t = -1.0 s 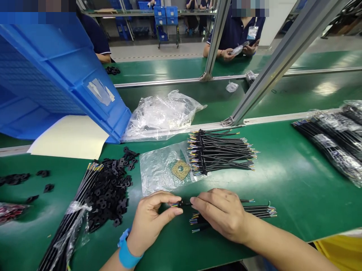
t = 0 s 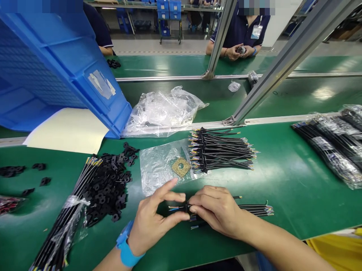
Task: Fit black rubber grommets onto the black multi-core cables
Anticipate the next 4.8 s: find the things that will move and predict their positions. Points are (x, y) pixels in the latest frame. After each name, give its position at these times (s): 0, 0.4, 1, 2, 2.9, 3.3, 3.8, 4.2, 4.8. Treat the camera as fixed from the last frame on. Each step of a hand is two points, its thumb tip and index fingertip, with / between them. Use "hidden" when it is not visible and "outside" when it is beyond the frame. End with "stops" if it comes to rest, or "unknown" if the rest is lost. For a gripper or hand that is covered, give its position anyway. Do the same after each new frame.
black multi-core cable: (205, 204) (233, 163) (235, 157) hidden hidden hidden hidden hidden hidden
black rubber grommet: (187, 209) (212, 163) (217, 154) hidden hidden hidden hidden hidden hidden
black multi-core cable: hidden hidden hidden hidden hidden (224, 202) (221, 186) (216, 186) (209, 197)
black rubber grommet: hidden hidden hidden hidden (140, 171) (143, 173) (146, 174) (156, 178) (164, 187)
left hand: (182, 212)/(171, 177) (121, 174)/(119, 169) (128, 176)/(129, 174) unknown
right hand: (194, 206)/(190, 206) (224, 163)/(215, 159) (229, 160)/(220, 155) (214, 170)/(211, 168) (214, 213)/(212, 208) (208, 199)/(207, 200) (197, 181)/(194, 183) (199, 181)/(191, 175) (199, 202)/(184, 191)

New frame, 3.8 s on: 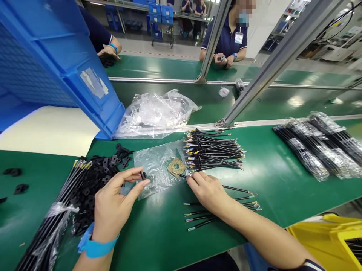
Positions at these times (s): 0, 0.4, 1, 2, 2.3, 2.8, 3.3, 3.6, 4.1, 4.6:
black multi-core cable: (215, 184) (211, 184) (207, 194) (202, 199) (201, 204) (200, 208) (204, 202) (228, 186) (233, 187) (222, 144)
black rubber grommet: (143, 175) (154, 179) (163, 186) (173, 200) (176, 207) (181, 214) (183, 209) (202, 176) (206, 180) (204, 140)
left hand: (147, 179)/(141, 170) (155, 179)/(154, 174) (160, 187)/(164, 182) (182, 205)/(176, 196) (185, 213)/(181, 202) (189, 219)/(188, 208) (183, 223)/(183, 198) (107, 168)/(107, 162) (128, 166)/(127, 164) (122, 164)/(116, 157)
right hand: (193, 180)/(190, 183) (196, 180)/(188, 175) (196, 200)/(183, 188) (191, 202)/(185, 197) (188, 206)/(185, 207) (184, 211)/(185, 218) (188, 207)/(186, 210) (206, 178)/(203, 179) (212, 183)/(208, 186) (211, 142)/(206, 139)

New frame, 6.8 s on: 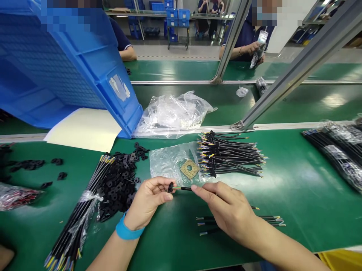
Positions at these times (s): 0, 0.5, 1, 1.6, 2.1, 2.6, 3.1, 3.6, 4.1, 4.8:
black multi-core cable: (218, 196) (213, 201) (209, 208) (243, 184) (236, 151) hidden hidden hidden hidden hidden
black rubber grommet: (170, 187) (182, 200) (188, 207) (215, 177) (217, 147) hidden hidden hidden hidden hidden
black multi-core cable: hidden hidden hidden hidden hidden hidden (226, 202) (231, 193) (224, 202) (218, 203)
black rubber grommet: hidden hidden hidden hidden hidden hidden (153, 170) (160, 176) (170, 180) (175, 185)
left hand: (175, 194)/(171, 182) (190, 207)/(186, 197) (197, 214)/(194, 203) (135, 176)/(134, 171) (139, 176)/(138, 179) (144, 172)/(142, 170) (157, 177)/(155, 165) (164, 181)/(161, 169) (171, 181)/(172, 174) (178, 187)/(181, 180)
right hand: (211, 195)/(194, 188) (199, 203)/(193, 199) (193, 206)/(192, 214) (220, 180)/(214, 180) (227, 149)/(221, 146) (221, 218)/(220, 214) (214, 199)/(212, 203) (207, 183)/(200, 181) (211, 191)/(197, 184) (210, 202)/(193, 192)

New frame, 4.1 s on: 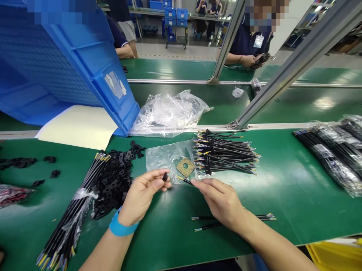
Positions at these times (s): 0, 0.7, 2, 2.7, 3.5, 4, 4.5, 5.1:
black multi-core cable: (218, 197) (212, 198) (201, 211) (201, 209) (234, 145) hidden hidden hidden
black rubber grommet: (165, 177) (171, 182) (181, 205) (183, 209) (211, 137) hidden hidden hidden
black multi-core cable: (229, 218) (229, 218) hidden hidden hidden hidden hidden (223, 189)
left hand: (166, 177)/(168, 171) (173, 183)/(176, 177) unknown
right hand: (206, 187)/(192, 181) (205, 198)/(188, 188) (184, 207)/(183, 205) (186, 210)/(189, 217) (221, 136)/(213, 136) unknown

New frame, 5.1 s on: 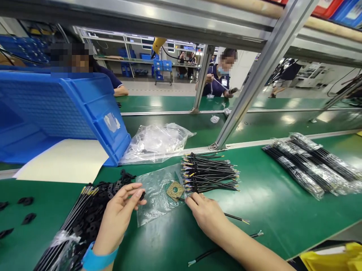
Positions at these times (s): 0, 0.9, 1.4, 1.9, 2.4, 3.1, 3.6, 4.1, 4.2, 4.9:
black multi-core cable: (213, 209) (203, 211) (201, 214) (201, 211) (205, 217) (202, 223) (224, 189) (212, 164) (213, 165) hidden
black rubber grommet: (142, 195) (160, 200) (162, 201) (163, 204) (175, 215) (184, 224) (203, 185) (195, 158) (195, 160) hidden
black multi-core cable: (226, 246) (226, 246) (226, 246) (226, 246) (226, 246) (226, 246) (226, 246) (226, 246) (226, 246) (215, 220)
left hand: (143, 187)/(141, 187) (161, 198)/(159, 197) (164, 201)/(160, 199) (163, 206)/(160, 201) (177, 218)/(173, 214) (185, 232)/(183, 220) (120, 190)/(120, 184) (129, 191)/(133, 188) (130, 194)/(134, 191) (133, 190)/(135, 185)
right hand: (196, 203)/(189, 205) (196, 209)/(182, 200) (195, 217)/(179, 205) (194, 215)/(182, 209) (192, 221)/(185, 212) (188, 225)/(186, 227) (207, 185)/(205, 183) (203, 160)/(198, 157) (202, 165)/(198, 162) (202, 217)/(197, 218)

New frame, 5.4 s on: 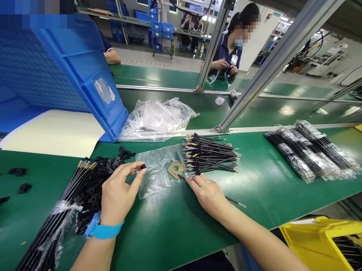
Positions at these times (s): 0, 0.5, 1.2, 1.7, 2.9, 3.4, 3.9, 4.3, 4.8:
black multi-core cable: (213, 192) (206, 189) (203, 189) (201, 193) (200, 198) (219, 144) hidden hidden hidden
black rubber grommet: (143, 166) (157, 177) (163, 184) (174, 191) (181, 197) (201, 137) hidden hidden hidden
bunch of black cables with grommets: (210, 154) (210, 154) (210, 154) (210, 154) (210, 154) (210, 154) (210, 154) (215, 157) (225, 162)
left hand: (144, 170)/(142, 165) (157, 178)/(156, 174) (162, 187)/(164, 181) (173, 194)/(175, 189) (179, 201)/(179, 193) (170, 190)/(167, 178) (212, 179)/(213, 180) (221, 170)/(218, 168) (222, 156)/(220, 155)
right hand: (194, 185)/(185, 179) (194, 185)/(178, 177) (199, 189)/(182, 184) (189, 194)/(185, 192) (184, 199)/(181, 202) (205, 142)/(198, 139) (213, 134)/(209, 131) (209, 146)/(207, 141) (219, 178)/(214, 160)

